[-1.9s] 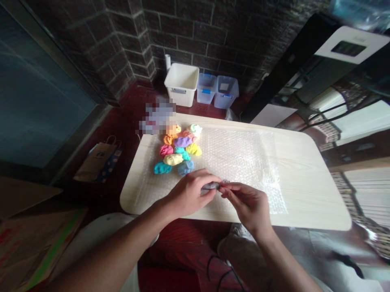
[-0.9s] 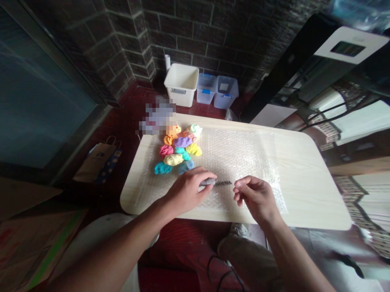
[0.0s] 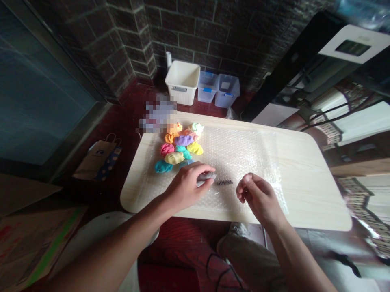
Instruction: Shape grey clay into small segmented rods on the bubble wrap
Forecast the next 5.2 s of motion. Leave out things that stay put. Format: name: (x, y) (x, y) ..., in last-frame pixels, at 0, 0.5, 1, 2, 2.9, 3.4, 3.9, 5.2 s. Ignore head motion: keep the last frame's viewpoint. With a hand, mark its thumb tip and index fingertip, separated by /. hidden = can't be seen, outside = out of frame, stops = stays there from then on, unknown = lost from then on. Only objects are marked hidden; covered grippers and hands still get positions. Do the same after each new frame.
grey clay lump: (206, 177) (206, 177) (207, 178) (190, 179) hidden hidden hidden (219, 191)
segmented grey clay rod: (224, 182) (224, 182) (224, 182) (224, 182) (221, 177) (222, 178) (232, 189) (232, 189)
left hand: (210, 179)/(216, 173) (210, 179)/(216, 174) (210, 179)/(216, 174) (224, 184)/(223, 184) (215, 178)/(218, 179) (215, 179)/(218, 180) (224, 190)/(224, 189) (226, 199)/(233, 185)
right hand: (243, 178)/(243, 188) (219, 193)/(213, 193) (229, 186)/(227, 188) (257, 172)/(255, 186) (266, 191)/(260, 187) (266, 191)/(260, 191) (252, 178)/(247, 176) (233, 194)/(231, 188)

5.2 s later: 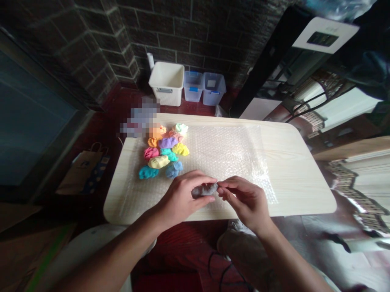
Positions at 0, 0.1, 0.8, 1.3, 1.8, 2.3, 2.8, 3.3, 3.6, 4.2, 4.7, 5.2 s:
segmented grey clay rod: (211, 188) (211, 188) (211, 188) (211, 188) (211, 188) (211, 188) (211, 188) (211, 188) (211, 188) (206, 180) (205, 178) (203, 176)
left hand: (213, 197)/(218, 183) (213, 198)/(218, 183) (213, 195)/(218, 183) (211, 195)/(217, 184) (210, 197)/(219, 187) (207, 189)/(213, 179) (195, 180)/(201, 175) (204, 185)/(208, 175) (208, 187)/(209, 187) (206, 180)/(207, 179) (205, 179)/(207, 177) (205, 177)/(206, 175)
right hand: (219, 192)/(216, 186) (220, 192)/(216, 188) (221, 190)/(218, 188) (228, 185)/(226, 188) (228, 185)/(225, 190) (230, 183)/(234, 180) (231, 180)/(226, 181) (236, 180)/(234, 188) (231, 178)/(226, 175) (235, 175)/(230, 178) (240, 171)/(239, 187) (237, 173)/(235, 187)

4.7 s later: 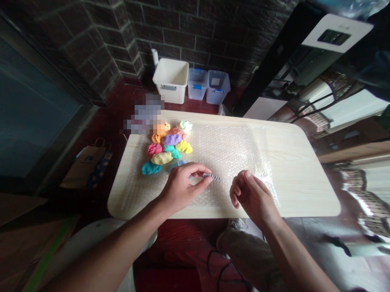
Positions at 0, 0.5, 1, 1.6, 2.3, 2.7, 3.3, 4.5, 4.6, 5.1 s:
segmented grey clay rod: (211, 176) (209, 174) (209, 176) (209, 176) (210, 173) (211, 174) (211, 173) (216, 178) (216, 178) (219, 179)
left hand: (209, 177)/(211, 175) (209, 176)/(210, 174) (209, 176)/(210, 174) (209, 176)/(211, 174) (211, 176)/(211, 172) (211, 176)/(210, 171) (211, 175)/(210, 171) (215, 181)/(216, 177) (216, 181)/(216, 177) (223, 188)/(216, 177)
right hand: (245, 171)/(243, 187) (242, 173)/(239, 186) (235, 184)/(232, 177) (231, 194)/(234, 187) (235, 180)/(232, 178) (241, 181)/(239, 178) (241, 183)/(240, 180) (229, 184)/(231, 180) (228, 185)/(229, 180) (228, 187)/(229, 182)

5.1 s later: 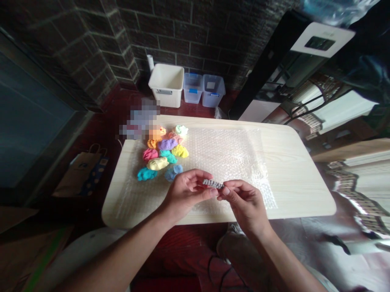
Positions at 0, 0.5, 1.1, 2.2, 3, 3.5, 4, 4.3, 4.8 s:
segmented grey clay rod: (213, 184) (210, 183) (210, 183) (211, 186) (210, 183) (211, 182) (205, 176) stops
left hand: (219, 192)/(212, 181) (223, 194)/(220, 193) (223, 194)/(220, 191) (224, 196)/(222, 192) (222, 192)/(221, 194) (223, 192)/(220, 196) (217, 185)/(214, 188) stops
right hand: (224, 191)/(225, 186) (225, 192)/(222, 189) (227, 191)/(225, 186) (222, 194)/(222, 192) (222, 196)/(221, 193) (226, 189)/(226, 194) (226, 187)/(225, 187) (227, 186)/(224, 183) (230, 185)/(228, 193)

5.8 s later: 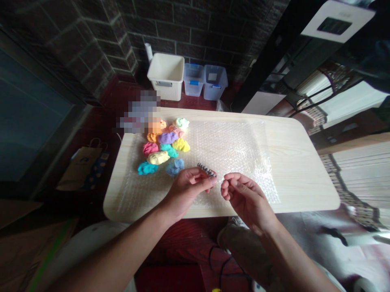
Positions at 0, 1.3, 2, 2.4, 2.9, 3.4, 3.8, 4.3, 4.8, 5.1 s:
segmented grey clay rod: (207, 170) (213, 177) (213, 179) (213, 180) (219, 182) (219, 184) (221, 188) (222, 191) (224, 190) (221, 184)
left hand: (219, 179)/(215, 182) (225, 188)/(225, 185) (226, 190)/(225, 184) (226, 190)/(225, 186) (220, 189)/(218, 178) (216, 187)/(219, 180) (218, 190)/(221, 183) (219, 195)/(222, 189) (220, 194)/(222, 184) (216, 190)/(217, 177)
right hand: (232, 180)/(226, 179) (225, 189)/(226, 183) (224, 189)/(226, 187) (225, 193)/(226, 181) (231, 188)/(231, 180) (225, 193)/(228, 181) (223, 196)/(224, 185) (222, 198)/(222, 190) (225, 197)/(226, 187) (230, 194)/(235, 182)

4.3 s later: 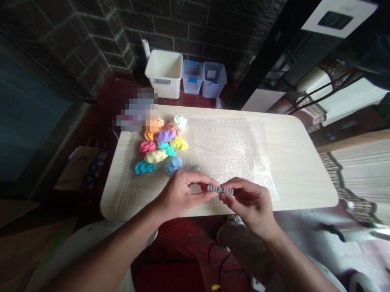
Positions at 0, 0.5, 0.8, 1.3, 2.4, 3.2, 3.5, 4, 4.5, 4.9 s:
grey clay lump: (195, 168) (195, 168) (195, 168) (195, 168) (195, 168) (208, 177) (214, 215) outside hidden outside
segmented grey clay rod: (220, 190) (223, 188) (219, 182) (220, 183) (224, 177) (217, 178) stops
left hand: (217, 193)/(221, 187) (218, 193)/(220, 183) (215, 188)/(215, 176) (213, 189)/(215, 179) (193, 171)/(196, 164) (201, 183)/(209, 174) (204, 212)/(214, 203) outside unknown
right hand: (221, 196)/(221, 189) (223, 195)/(224, 185) (229, 193)/(233, 180) (229, 194)/(232, 186) (227, 182)/(226, 179) (231, 186)/(226, 170) (231, 230)/(217, 211) unknown

